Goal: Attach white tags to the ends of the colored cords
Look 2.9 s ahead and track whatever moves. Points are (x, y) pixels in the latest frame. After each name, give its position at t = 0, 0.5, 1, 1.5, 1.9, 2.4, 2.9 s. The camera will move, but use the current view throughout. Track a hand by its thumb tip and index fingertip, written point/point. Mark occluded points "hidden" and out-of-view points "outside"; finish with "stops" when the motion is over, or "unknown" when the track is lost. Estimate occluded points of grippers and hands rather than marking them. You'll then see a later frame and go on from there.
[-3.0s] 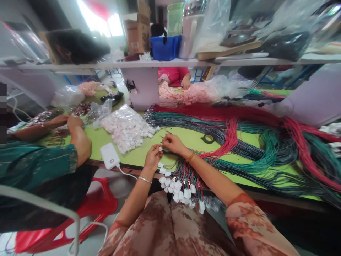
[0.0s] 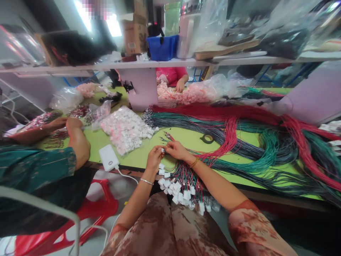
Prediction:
small white connector tag: hidden hidden hidden hidden (146, 136) (157, 147) (159, 148)
left hand: (162, 148)/(162, 148) (163, 148)/(164, 148) (208, 205)/(205, 188) (144, 138)/(147, 136) (148, 137)/(148, 135) (157, 146)/(156, 146) (158, 148)/(158, 146)

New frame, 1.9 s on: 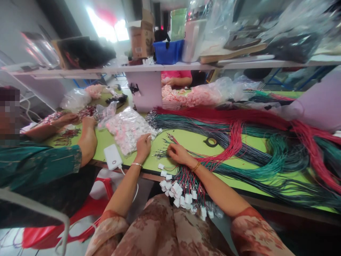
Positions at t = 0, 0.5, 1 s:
small white connector tag: (150, 137) (160, 148) (161, 150)
left hand: (151, 138)/(152, 136) (160, 148)/(159, 147) (161, 150)/(161, 147)

